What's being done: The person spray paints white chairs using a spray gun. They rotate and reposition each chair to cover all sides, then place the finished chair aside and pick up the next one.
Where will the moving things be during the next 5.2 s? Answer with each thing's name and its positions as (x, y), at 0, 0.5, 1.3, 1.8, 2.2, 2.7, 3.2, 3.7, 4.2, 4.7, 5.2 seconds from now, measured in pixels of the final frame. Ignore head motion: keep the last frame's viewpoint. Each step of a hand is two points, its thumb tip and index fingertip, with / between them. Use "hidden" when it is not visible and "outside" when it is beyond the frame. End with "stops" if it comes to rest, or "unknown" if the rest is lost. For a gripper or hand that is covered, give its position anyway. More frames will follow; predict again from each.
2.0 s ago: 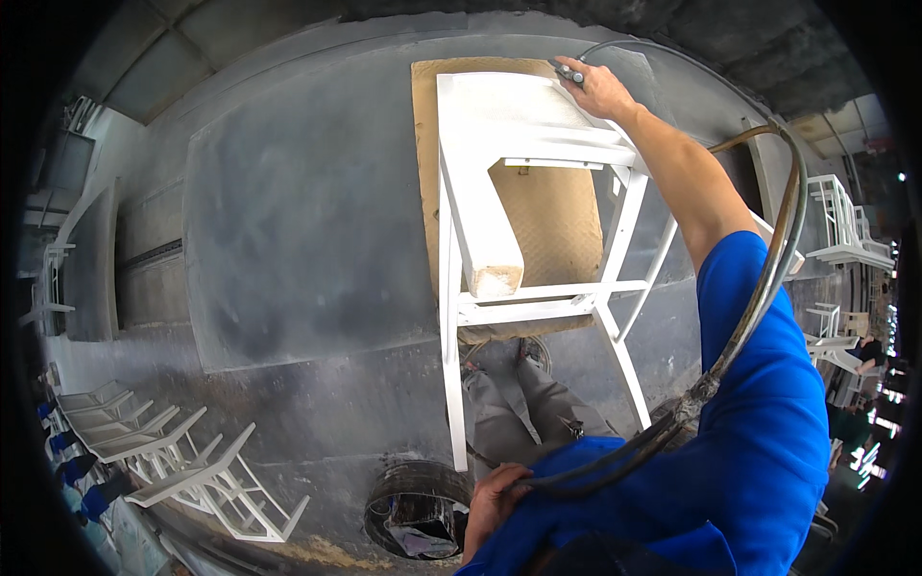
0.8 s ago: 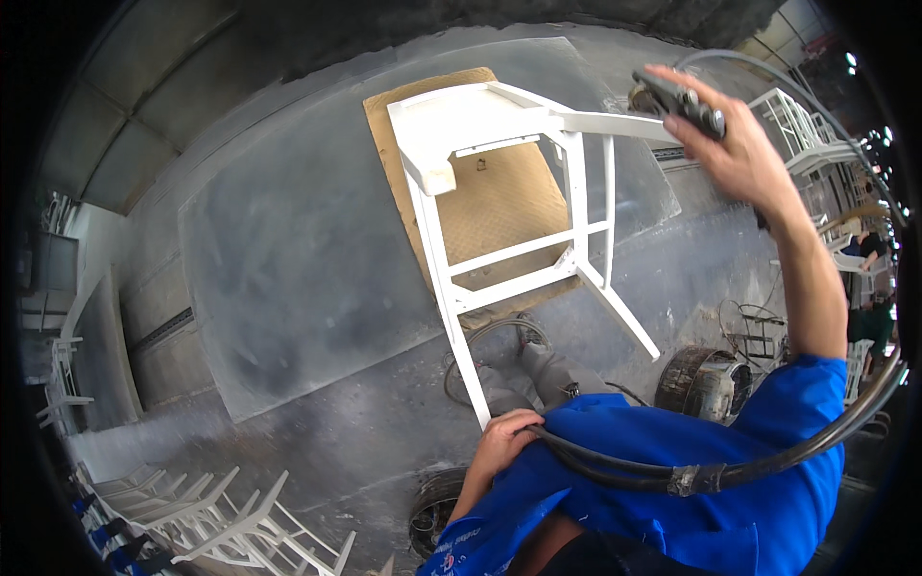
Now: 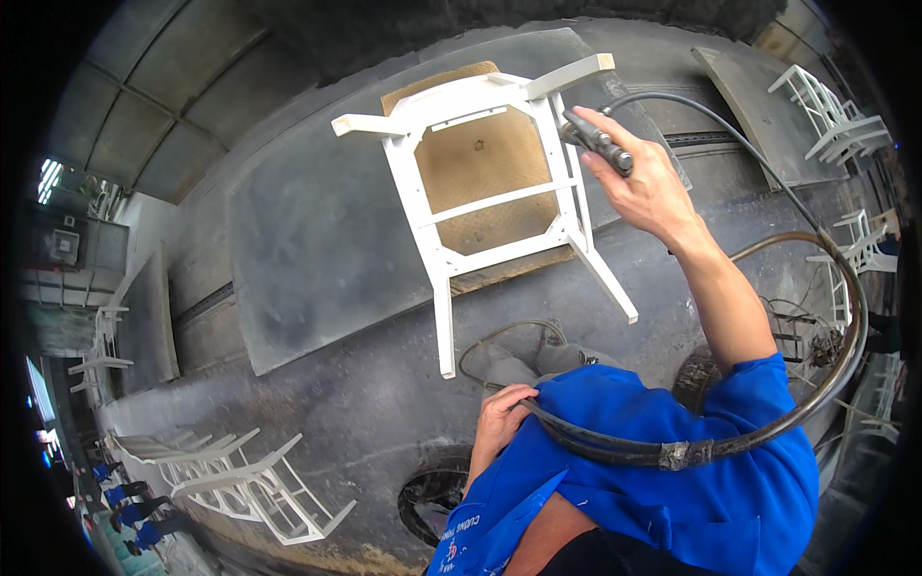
metal spray gun: (595, 140) (629, 170) (689, 132) (689, 210) (716, 178) (711, 220) (760, 224) (739, 253) (637, 297) (587, 316) (634, 313)
dark spray hose: (683, 455) (666, 484) (785, 348) (785, 348) (801, 347) (797, 352) (822, 373) (811, 425) (743, 483) (723, 442) (700, 505)
left hand: (532, 407)/(534, 392) (513, 418)/(517, 405) (648, 403)/(643, 388) (666, 391)/(658, 377) (665, 388)/(657, 372) (659, 391)/(652, 376) (658, 390)/(656, 373) (630, 404)/(628, 386) (539, 458)/(538, 442) (515, 470)/(513, 453) (497, 462)/(497, 445)
right hand: (588, 155)/(576, 108) (617, 179)/(622, 134) (687, 140)/(680, 115) (691, 220)/(678, 196) (713, 184)/(709, 153) (712, 229)/(702, 203) (758, 241)/(752, 204) (733, 268)/(730, 229) (639, 324)/(621, 278) (585, 330)/(581, 297) (626, 322)/(632, 291)

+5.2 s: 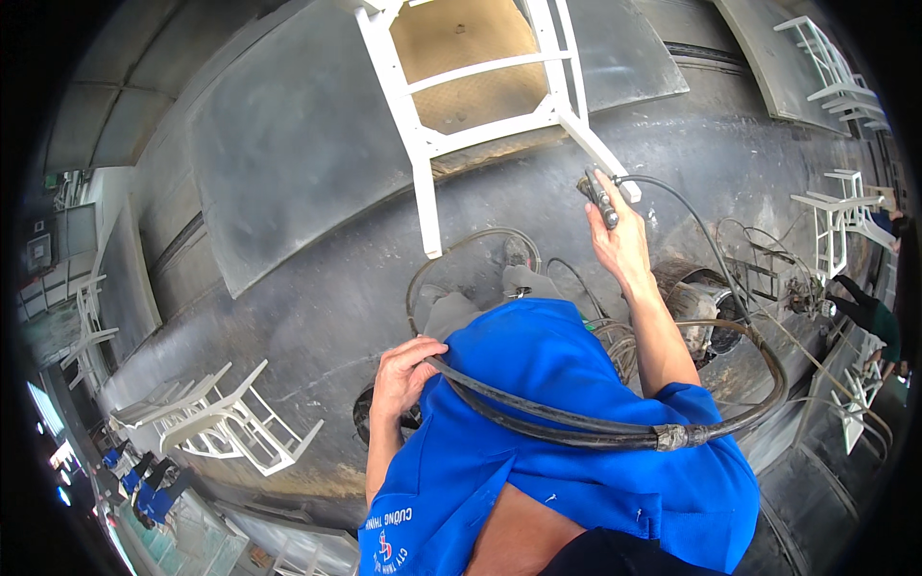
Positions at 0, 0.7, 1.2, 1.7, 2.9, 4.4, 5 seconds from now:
metal spray gun: (599, 197) (349, 308) (279, 262) (377, 190) (326, 209) (449, 539) (447, 433)
dark spray hose: (677, 436) (386, 544) (309, 520) (391, 460) (340, 467) outside (417, 507)
left hand: (445, 368)/(443, 347) (316, 348)/(317, 334) (291, 344)/(292, 334) (279, 352)/(277, 339) (275, 352)/(274, 340) (389, 471)/(403, 473) (513, 437)/(526, 434)
right hand: (590, 207)/(597, 171) (356, 323)/(333, 275) (292, 274)/(259, 225) (369, 199)/(377, 167) (323, 216)/(323, 182) (438, 539)/(458, 533) (428, 439)/(444, 422)

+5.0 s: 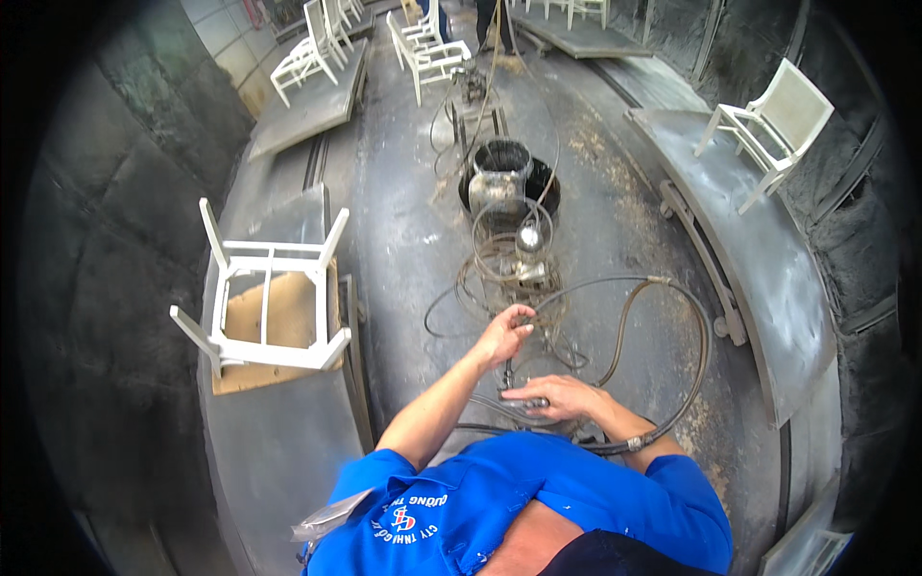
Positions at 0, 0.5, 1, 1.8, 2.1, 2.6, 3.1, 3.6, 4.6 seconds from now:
metal spray gun: (519, 395) (497, 278) (499, 272) hidden hidden hidden hidden hidden hidden
dark spray hose: (643, 441) (630, 412) (695, 361) (536, 268) stops
white wooden chair: (268, 302) (268, 302) (268, 302) (268, 302) (268, 302) (268, 302) (268, 302) (256, 310) (162, 389)
left hand: (533, 327)/(535, 315) (498, 285)/(501, 273) (500, 280)/(500, 268) (403, 508)/(402, 510) (401, 498)/(403, 499) (325, 497)/(327, 497) (298, 419)/(304, 420) (235, 378)/(251, 371) (90, 389)/(93, 400)
right hand: (528, 416)/(503, 395) (616, 403)/(577, 400) (691, 358)/(657, 354) (623, 394)/(643, 399) (527, 439)/(534, 444) (356, 375)/(360, 364) (207, 322)/(199, 288) (206, 304)/(199, 302) (243, 294)/(224, 290)

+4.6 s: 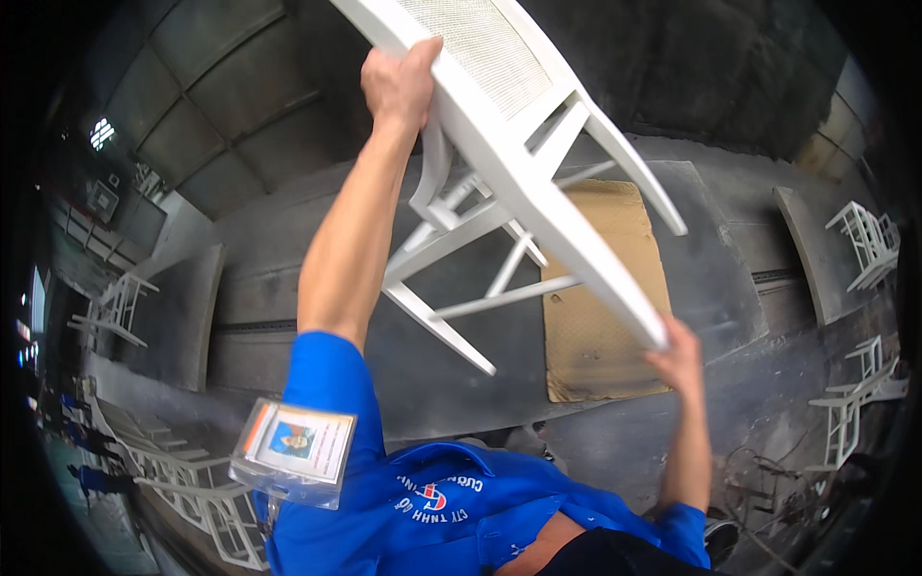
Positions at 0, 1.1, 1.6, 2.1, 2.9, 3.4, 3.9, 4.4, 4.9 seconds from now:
white wooden chair: (497, 180) (427, 236) (453, 235) (452, 233) (453, 171) (538, 161) stops
brown cardboard sheet: (605, 295) (605, 295) (614, 297) (619, 297) (771, 385) (609, 495) (570, 466) (605, 421) (398, 437)
left hand: (434, 45)/(420, 49) (265, 213)/(247, 200) (323, 195)/(296, 180) (356, 180)/(330, 161) (332, 2)/outside (434, 354)/(445, 339) (319, 455)/(317, 457) (327, 471)/(330, 469) (258, 477)/(259, 473)
right hand: (647, 354)/(657, 315) (593, 402)/(600, 411) (647, 379)/(645, 403) (656, 374)/(648, 383) (716, 488)/(725, 485) (605, 517)/(623, 510) (621, 480)/(647, 483) (652, 408)/(671, 416) (413, 447)/(433, 443)

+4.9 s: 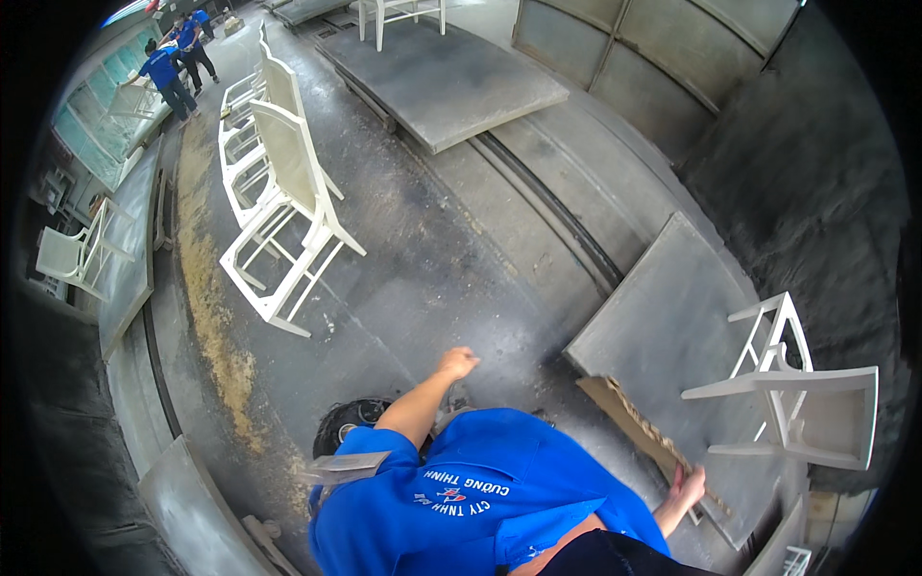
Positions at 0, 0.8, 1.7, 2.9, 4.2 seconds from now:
brown cardboard sheet: (648, 439) (520, 271) (493, 47) (472, 98) (472, 98)
left hand: (479, 361)/(470, 352) (496, 219)/(480, 202) (356, 193)/(349, 197) (386, 250)/(402, 253) (359, 260)/(395, 250)
right hand: (700, 463)/(694, 464) (636, 336)/(650, 347) (570, 89)/(568, 72) (476, 196)/(476, 207) (465, 182)/(469, 193)

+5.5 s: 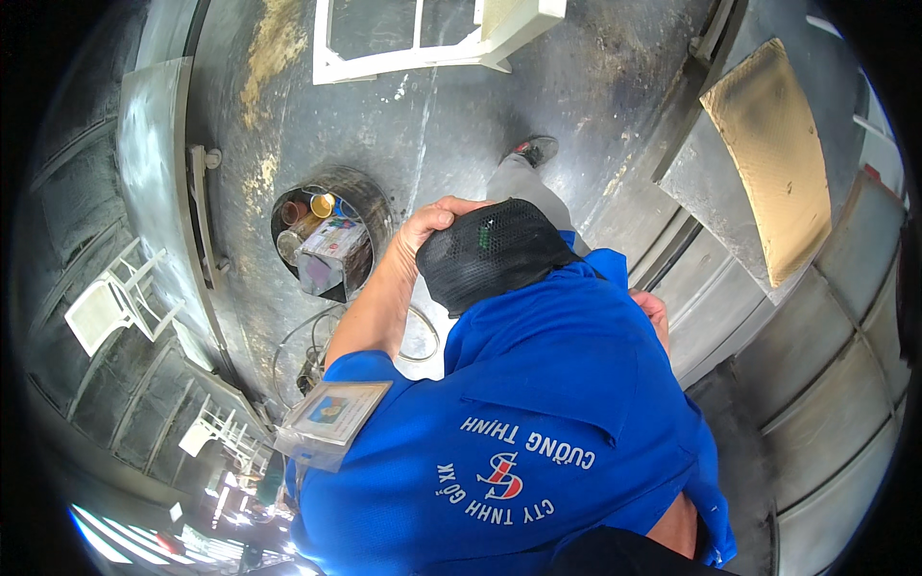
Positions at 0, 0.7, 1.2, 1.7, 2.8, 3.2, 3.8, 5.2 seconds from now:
left hand: (444, 216)/(498, 212) (448, 155)/(505, 173) (402, 193)/(482, 184) (415, 201)/(461, 185) (453, 163)/(489, 154) (503, 145)/(531, 132) (515, 133)/(541, 126) (526, 89)/(553, 85)
right hand: (629, 307)/(622, 307) (615, 280)/(609, 265) (620, 284)/(611, 268) (605, 291)/(598, 277) (618, 261)/(611, 246) (636, 241)/(627, 228) (647, 235)/(638, 218) (655, 199)/(643, 184)

